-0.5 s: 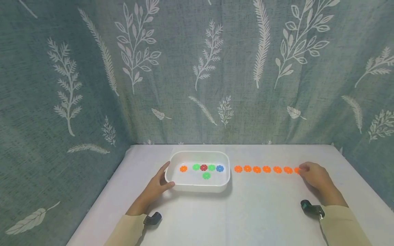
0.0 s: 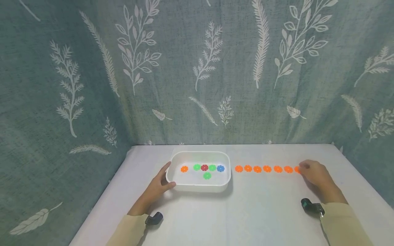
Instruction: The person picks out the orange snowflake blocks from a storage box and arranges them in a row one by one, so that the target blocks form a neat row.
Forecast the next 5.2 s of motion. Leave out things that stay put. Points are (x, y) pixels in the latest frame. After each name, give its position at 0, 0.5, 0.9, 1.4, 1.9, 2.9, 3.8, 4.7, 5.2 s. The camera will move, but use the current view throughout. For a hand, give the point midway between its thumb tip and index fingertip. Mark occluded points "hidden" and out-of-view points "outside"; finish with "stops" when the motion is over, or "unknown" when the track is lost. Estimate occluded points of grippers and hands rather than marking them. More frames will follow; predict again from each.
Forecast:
orange snowflake block: (184, 169) (184, 169) (184, 169) (184, 169) (184, 169) (184, 169) (184, 169) (185, 170) (188, 176)

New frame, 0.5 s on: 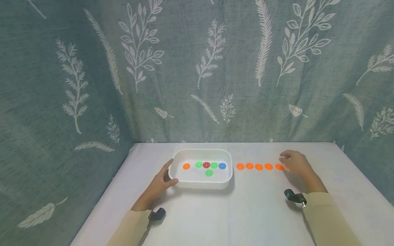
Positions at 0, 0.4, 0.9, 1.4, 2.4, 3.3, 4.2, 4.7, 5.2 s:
orange snowflake block: (187, 166) (187, 166) (187, 166) (187, 166) (187, 166) (187, 166) (187, 168) (191, 174) (190, 173)

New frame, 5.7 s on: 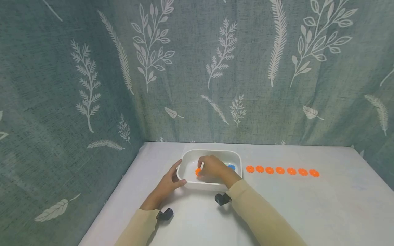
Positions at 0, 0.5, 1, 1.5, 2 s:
orange snowflake block: (198, 172) (209, 167) (224, 164) (238, 164) hidden
right hand: (192, 172) (202, 167) (216, 164) (231, 163) unknown

